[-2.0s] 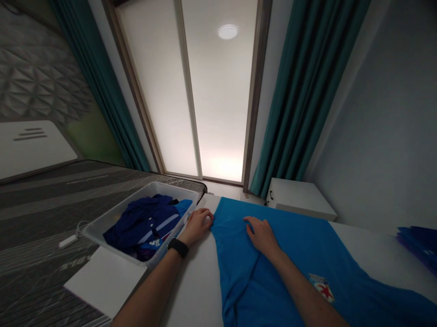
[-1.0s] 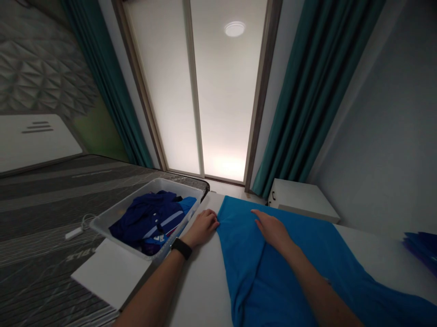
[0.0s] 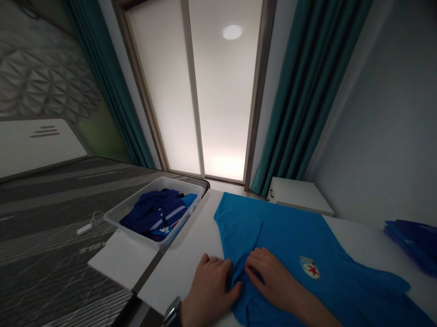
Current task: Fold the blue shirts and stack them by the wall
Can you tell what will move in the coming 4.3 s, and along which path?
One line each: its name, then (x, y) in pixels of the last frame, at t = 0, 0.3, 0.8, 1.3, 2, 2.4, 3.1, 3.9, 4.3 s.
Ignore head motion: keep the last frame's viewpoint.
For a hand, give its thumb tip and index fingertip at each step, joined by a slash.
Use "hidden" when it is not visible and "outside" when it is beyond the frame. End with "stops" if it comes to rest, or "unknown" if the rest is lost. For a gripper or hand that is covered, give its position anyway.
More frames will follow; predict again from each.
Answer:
left hand: (237, 283)/(229, 282) (223, 285)/(223, 289) (212, 298)/(213, 302) (210, 297)/(216, 295) (209, 294)/(213, 297) (213, 286)/(213, 295) (208, 296)/(212, 296) (203, 288)/(209, 291) (205, 249)/(212, 246)
right hand: (248, 267)/(248, 276) (246, 310)/(233, 291) outside/(233, 307) outside/(237, 322) (250, 319)/(246, 325) (231, 312)/(222, 276) (257, 240)/(252, 232) (258, 250)/(250, 249) (258, 252)/(252, 254)

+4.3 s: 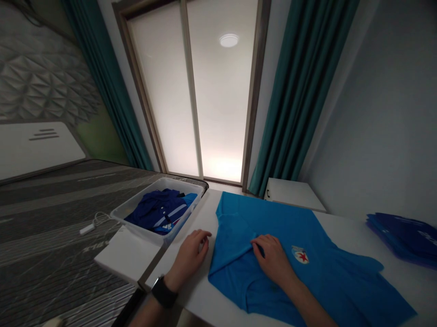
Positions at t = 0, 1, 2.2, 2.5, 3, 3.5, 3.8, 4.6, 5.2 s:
left hand: (207, 240)/(213, 239) (217, 214)/(221, 214) (215, 214)/(216, 216) (215, 214)/(216, 216) (216, 214)/(215, 216) (217, 214)/(216, 216) (216, 215)/(215, 217) stops
right hand: (254, 243)/(249, 245) (257, 240)/(249, 237) (245, 223)/(239, 224) (234, 210)/(231, 209) (231, 208)/(228, 205) (236, 214)/(233, 207) (237, 213)/(232, 208) (219, 212)/(217, 205) (220, 207)/(219, 199)

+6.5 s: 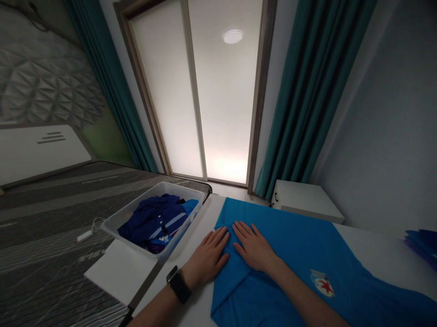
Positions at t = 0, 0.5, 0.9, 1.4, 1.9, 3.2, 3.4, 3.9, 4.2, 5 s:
left hand: (229, 254)/(233, 233) (215, 238)/(220, 231) (217, 225)/(219, 226) (217, 225)/(218, 228) (217, 225)/(218, 228) (218, 227)/(218, 227) (217, 226)/(218, 227) (217, 225)/(217, 226) (217, 225)/(217, 226) (222, 237)/(227, 226)
right hand: (233, 243)/(232, 225) (237, 232)/(235, 222) (234, 218)/(232, 218) (233, 218)/(232, 219) (232, 218)/(231, 214) (219, 271)/(215, 245) (217, 289)/(215, 254) (214, 304)/(211, 263) unknown

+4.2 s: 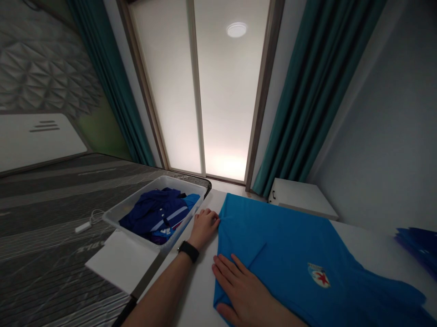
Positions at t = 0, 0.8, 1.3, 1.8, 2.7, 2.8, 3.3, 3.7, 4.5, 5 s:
bright blue T-shirt with red star logo: (300, 265) (301, 268) (301, 269) (302, 272) stops
left hand: (218, 220)/(218, 221) (224, 231)/(229, 221) (230, 270)/(238, 242) (221, 295)/(220, 294) (212, 302)/(213, 304) (212, 302)/(211, 303) (210, 302)/(204, 305) (207, 302)/(204, 303) (207, 307)/(204, 307) (210, 292)/(210, 290)

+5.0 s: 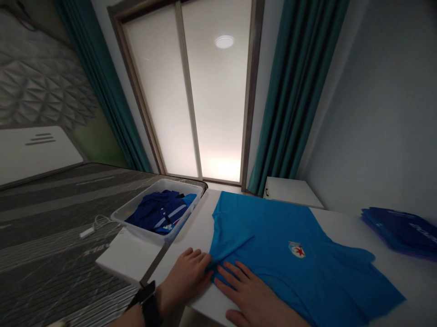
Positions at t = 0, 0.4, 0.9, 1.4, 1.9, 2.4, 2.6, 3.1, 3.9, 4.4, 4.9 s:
left hand: (209, 270)/(209, 268) (207, 272)/(206, 274) (221, 241)/(225, 225) (227, 260)/(226, 230) (210, 217)/(214, 213) (214, 211)/(215, 213) stops
right hand: (228, 320)/(214, 283) (230, 271)/(219, 255) (231, 275)/(222, 252) (248, 256)/(247, 238) (251, 254)/(249, 237) (251, 252)/(249, 237) (249, 236)/(244, 227) (229, 210)/(228, 209) (229, 209)/(225, 204) (217, 237)/(214, 222) (222, 231)/(222, 219)

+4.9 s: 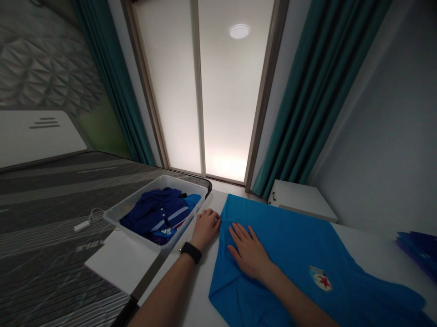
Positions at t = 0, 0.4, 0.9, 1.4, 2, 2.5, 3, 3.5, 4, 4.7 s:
bright blue T-shirt with red star logo: (302, 267) (301, 267) (303, 268) (304, 270) (305, 272) (305, 272) (305, 273) (306, 275) (307, 277) (303, 282)
left hand: (219, 219)/(220, 221) (220, 220)/(220, 221) (227, 248)/(230, 228) (217, 286)/(223, 244) (215, 299)/(223, 253) (214, 286)/(223, 251) (215, 292)/(221, 256) (214, 290)/(220, 260) (237, 277)/(247, 265) (262, 295)/(267, 262)
right hand: (229, 244)/(229, 227) (229, 237)/(228, 221) (229, 239)/(228, 222) (227, 241)/(229, 222) (223, 240)/(225, 222) (220, 250)/(218, 231) (220, 258)/(217, 237) (228, 264)/(226, 240) (263, 285)/(258, 255) (291, 302)/(287, 269)

